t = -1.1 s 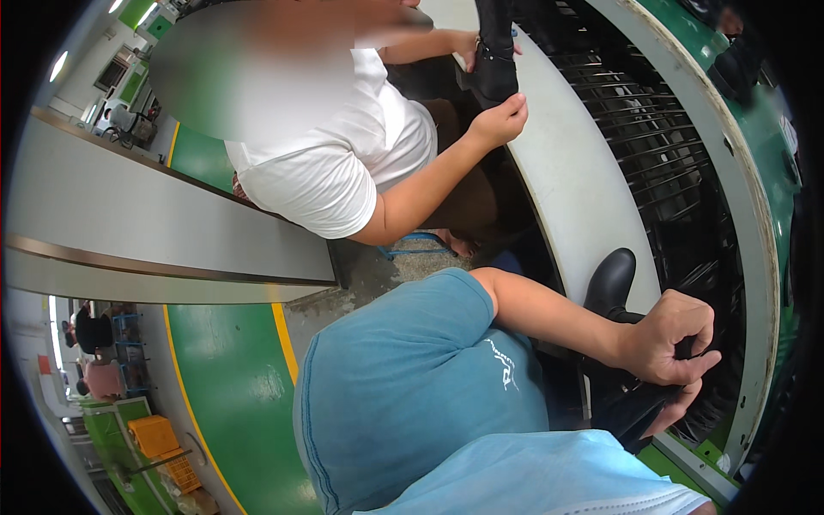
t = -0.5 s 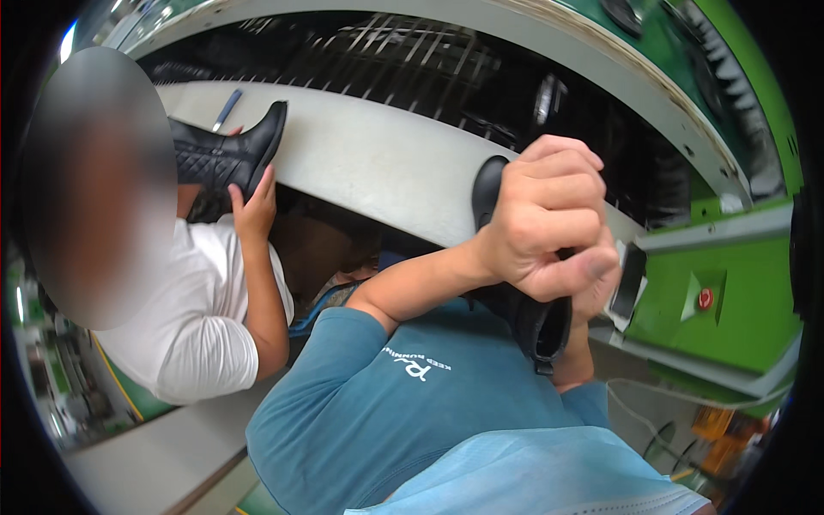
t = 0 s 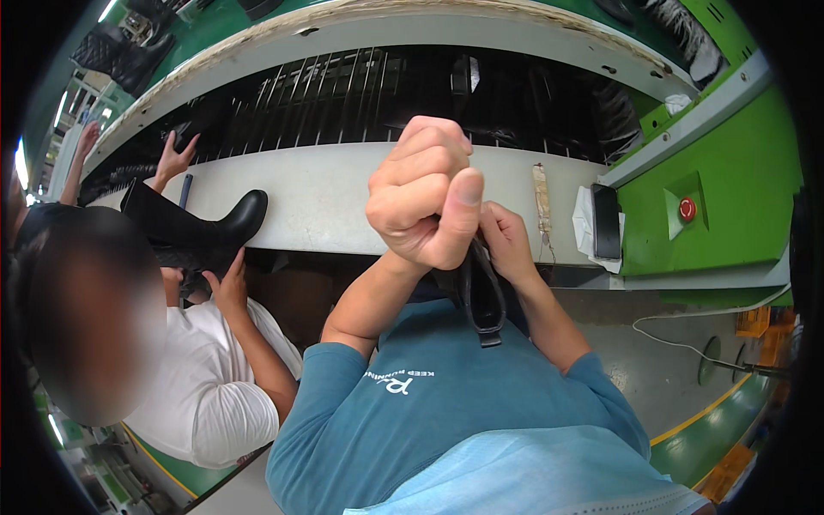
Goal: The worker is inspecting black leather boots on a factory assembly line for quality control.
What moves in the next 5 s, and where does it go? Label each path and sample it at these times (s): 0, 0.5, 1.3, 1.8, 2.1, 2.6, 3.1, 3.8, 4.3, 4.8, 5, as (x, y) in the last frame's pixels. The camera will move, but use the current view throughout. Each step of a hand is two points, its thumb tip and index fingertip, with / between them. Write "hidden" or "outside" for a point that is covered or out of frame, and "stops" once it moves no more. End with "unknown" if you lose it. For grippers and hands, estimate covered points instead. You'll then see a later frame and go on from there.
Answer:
tall black leather boot with buckle: (471, 277) (503, 280) (507, 271) (502, 281) (496, 291) (478, 293) (474, 297) (479, 296) (479, 297) (485, 290) (499, 290)
black rubber sole: hidden hidden hidden (378, 43) (424, 183) (426, 173) (426, 173) (426, 173) (426, 173) (426, 173) (428, 199)
left hand: (476, 171)/(455, 202) (629, 209)/(596, 217) outside (336, 28)/(307, 26) (387, 140)/(383, 128) (523, 167)/(514, 146) (491, 161)/(509, 163) (490, 193)/(496, 145) (506, 214)/(501, 167) (460, 145)/(472, 141) (409, 155)/(391, 139)
right hand: (477, 206)/(477, 232) (492, 172)/(463, 176) (507, 181)/(493, 162) (516, 196)/(507, 168) (507, 209)/(510, 169) (489, 236)/(511, 180) (484, 244)/(503, 186) (490, 244)/(509, 187) (492, 248)/(510, 187) (512, 221)/(486, 206) (521, 219)/(490, 203)

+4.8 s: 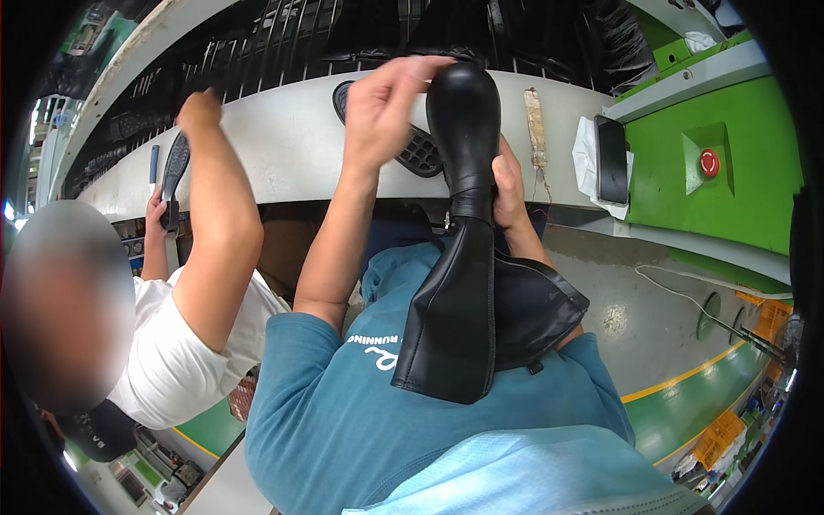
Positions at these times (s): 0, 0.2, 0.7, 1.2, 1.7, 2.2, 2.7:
tall black leather boot with buckle: (469, 234) (486, 234) (514, 236) (483, 258) (475, 255) stops
black rubber sole: (412, 144) (393, 132) (401, 123) (406, 79) (395, 83) (407, 73) (399, 76)
left hand: (426, 67)/(442, 61) (375, 84)/(353, 69) (378, 79)/(352, 55) (415, 84)/(422, 58) (336, 86)/(421, 66) (375, 84)/(415, 61) (436, 121)/(412, 60)
right hand: (498, 155)/(468, 136) (509, 152)/(473, 133) (527, 143)/(471, 133) (505, 173)/(444, 155) (488, 170)/(444, 149) stops

